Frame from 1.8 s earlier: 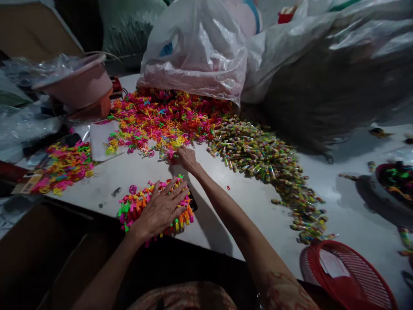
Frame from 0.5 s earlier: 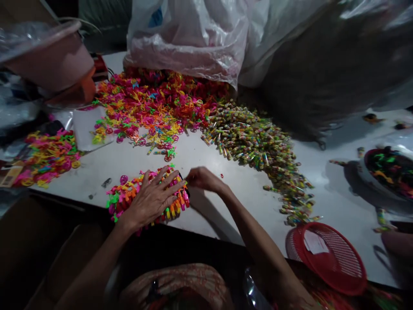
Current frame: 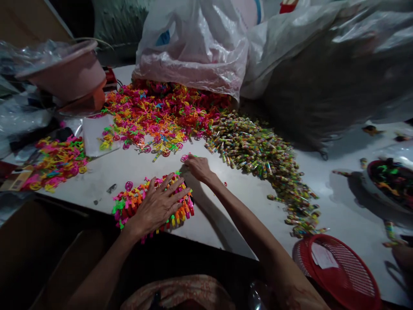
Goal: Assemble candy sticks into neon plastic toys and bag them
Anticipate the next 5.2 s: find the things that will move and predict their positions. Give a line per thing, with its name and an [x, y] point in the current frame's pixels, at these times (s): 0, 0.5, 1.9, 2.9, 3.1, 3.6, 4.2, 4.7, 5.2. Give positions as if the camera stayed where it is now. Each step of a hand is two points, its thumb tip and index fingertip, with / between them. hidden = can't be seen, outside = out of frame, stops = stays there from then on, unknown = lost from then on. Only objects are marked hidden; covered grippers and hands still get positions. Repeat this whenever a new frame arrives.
tray of stacked neon candy toys: [154, 205] [154, 205] [154, 205] [154, 205] [154, 205] [154, 205] [155, 207] [156, 210] [167, 211]
yellow toy bicycle with candy stick: hidden hidden [188, 163] [196, 194] [197, 198] [192, 199] hidden hidden hidden
left hand: [178, 202]/[189, 189] [177, 202]/[188, 190] [177, 202]/[189, 190] [176, 202]/[188, 189] [177, 202]/[187, 187] [177, 202]/[187, 187] [177, 199]/[186, 184] [122, 205]/[131, 193] [165, 241]/[168, 229]
right hand: [188, 166]/[184, 167] [192, 169]/[193, 169] [194, 170]/[192, 167] [192, 202]/[197, 203] [192, 205]/[194, 207] [192, 206]/[190, 207] [189, 201]/[187, 182] [178, 213]/[179, 207] [184, 238]/[177, 226]

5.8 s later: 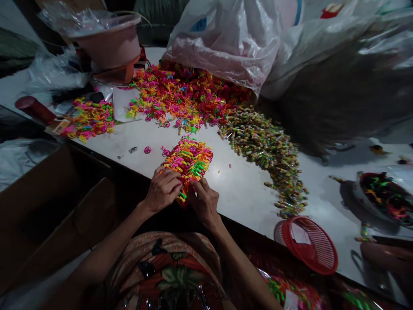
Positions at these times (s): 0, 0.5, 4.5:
tray of stacked neon candy toys: [187, 166] [188, 165] [194, 176]
right hand: [191, 184]/[189, 183] [192, 185]/[188, 183] [146, 124]/[143, 139]

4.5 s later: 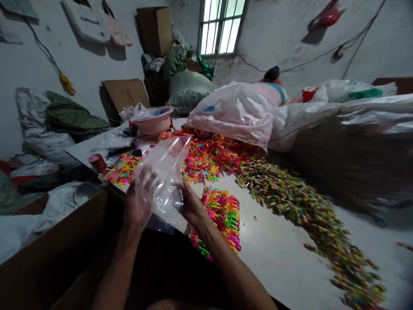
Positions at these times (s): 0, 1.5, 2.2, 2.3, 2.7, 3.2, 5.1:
tray of stacked neon candy toys: [218, 220] [218, 220] [218, 220] [218, 220] [218, 220] [218, 220] [211, 250]
clear plastic bag: [164, 181] [265, 215] [236, 169] [221, 173] [221, 170] [221, 173] [212, 208]
right hand: [179, 177]/[174, 187] [277, 163]/[278, 172] [213, 190]/[217, 180] [210, 194]/[214, 197] [217, 186]/[217, 188] [240, 191]/[244, 195] [231, 242]/[233, 237]

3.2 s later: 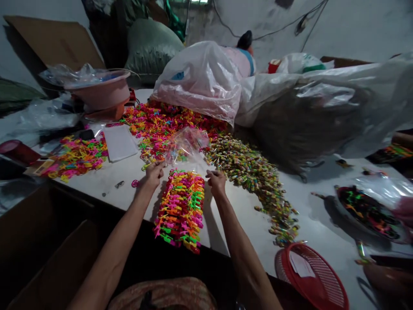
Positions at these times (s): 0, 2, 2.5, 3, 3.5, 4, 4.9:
tray of stacked neon candy toys: [181, 209] [173, 239] [176, 226] [174, 231] [172, 252] [175, 251] [171, 249]
clear plastic bag: [188, 152] [179, 190] [177, 188] [170, 189] [166, 192] [168, 193] [167, 201]
left hand: [167, 160]/[162, 163] [167, 203]/[167, 205] [163, 194]/[166, 198] [163, 199]/[165, 198] [163, 206]/[163, 207] [160, 215]/[158, 220] [143, 241]/[149, 235]
right hand: [207, 168]/[210, 172] [196, 220]/[198, 214] [194, 208]/[197, 204] [195, 207]/[191, 205] [189, 220]/[187, 226] [193, 231]/[195, 241] [200, 242]/[193, 240]

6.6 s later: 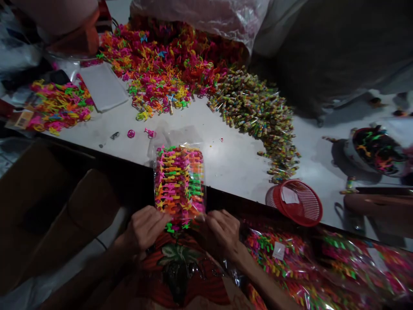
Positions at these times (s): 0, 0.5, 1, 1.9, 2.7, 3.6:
tray of stacked neon candy toys: [180, 187] [184, 175] [210, 75] [212, 123] stops
clear plastic bag: [180, 176] [182, 172] [215, 58] [217, 130] [213, 130] [212, 131]
left hand: [166, 221]/[172, 220] [165, 205]/[169, 209] outside [211, 173]/[214, 170] stops
right hand: [204, 218]/[207, 229] [220, 200]/[222, 209] outside [290, 194]/[285, 199] [289, 196]/[283, 196] unknown

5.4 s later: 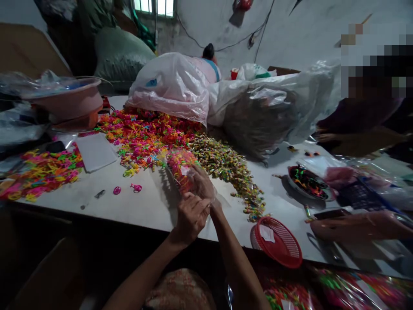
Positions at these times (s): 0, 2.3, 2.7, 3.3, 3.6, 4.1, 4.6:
handful of loose neon plastic toys: hidden hidden [164, 162] [159, 160] [157, 169] [133, 170] [128, 188]
left hand: [208, 202]/[212, 202] [187, 218]/[185, 218] [173, 196]/[175, 196] [169, 161]/[170, 160] [165, 181]/[168, 175] [147, 167]/[145, 157] [142, 143]/[140, 138]

